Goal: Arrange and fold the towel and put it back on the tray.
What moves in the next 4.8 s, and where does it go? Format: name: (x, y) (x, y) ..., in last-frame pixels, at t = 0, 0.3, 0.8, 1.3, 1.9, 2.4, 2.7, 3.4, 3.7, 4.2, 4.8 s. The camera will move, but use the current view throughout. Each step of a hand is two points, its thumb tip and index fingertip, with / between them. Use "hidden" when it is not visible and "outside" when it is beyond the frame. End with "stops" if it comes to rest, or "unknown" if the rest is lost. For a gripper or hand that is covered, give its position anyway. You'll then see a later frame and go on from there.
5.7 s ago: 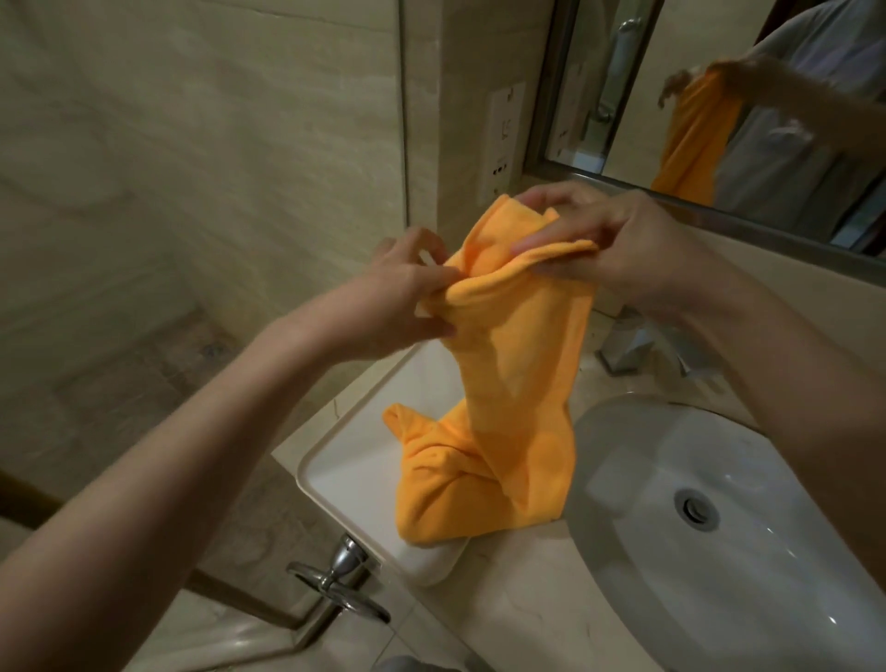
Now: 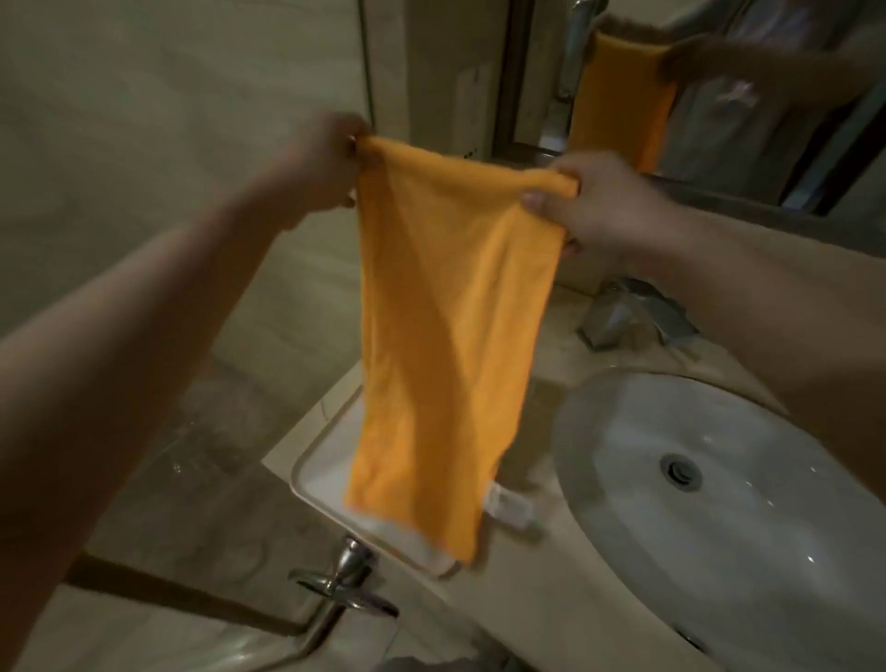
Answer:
orange towel: (446, 333) (443, 379) (431, 412) (424, 421) (412, 442) (413, 441) (413, 439) (420, 435) (420, 431) (422, 416) (418, 427)
left hand: (358, 155)/(379, 142) (368, 342)/(392, 333) (354, 431)/(350, 428) (399, 424)/(391, 417) (400, 353)/(381, 349) (418, 332)/(418, 348) (421, 330)/(426, 334) (406, 369)/(403, 345) (427, 368)/(420, 338) (404, 455)/(407, 416) (330, 467)/(317, 450)
right hand: (516, 179)/(517, 183) (477, 413)/(470, 396) (442, 512)/(446, 470) (477, 402)/(474, 415) (480, 370)/(481, 374) (497, 379)/(491, 373) (476, 383)/(480, 371) (448, 383)/(464, 358) (447, 394)/(478, 363) (405, 481)/(433, 437) (415, 586)/(406, 543)

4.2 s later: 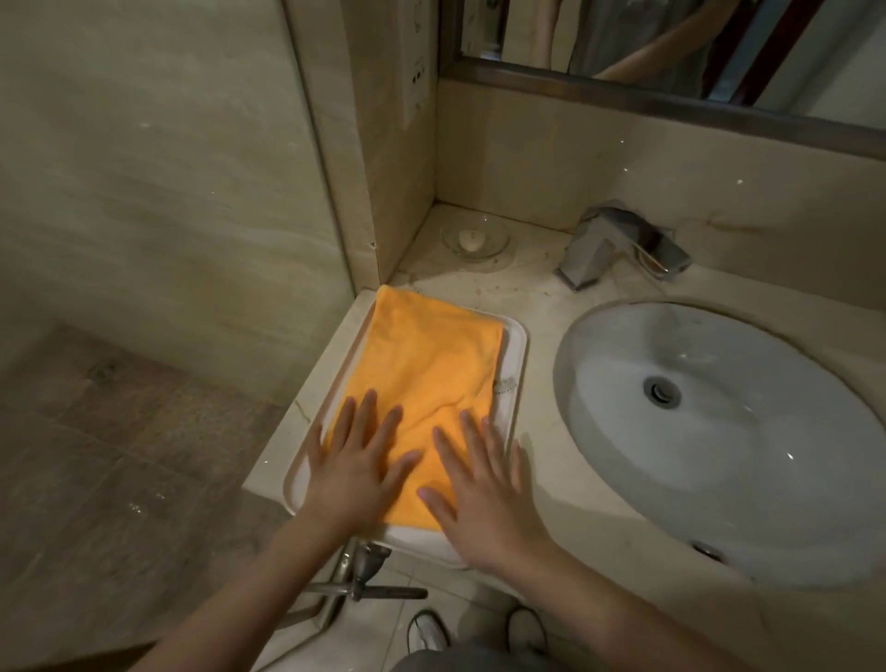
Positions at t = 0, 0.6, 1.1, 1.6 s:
orange towel: (422, 402) (417, 413) (412, 427) (412, 428)
left hand: (416, 452)/(400, 401) (327, 475)/(305, 458) (310, 480)/(302, 465) (302, 483)/(305, 470)
right hand: (422, 480)/(437, 421) (451, 579)/(434, 541) (454, 586)/(454, 555) (453, 611)/(454, 577)

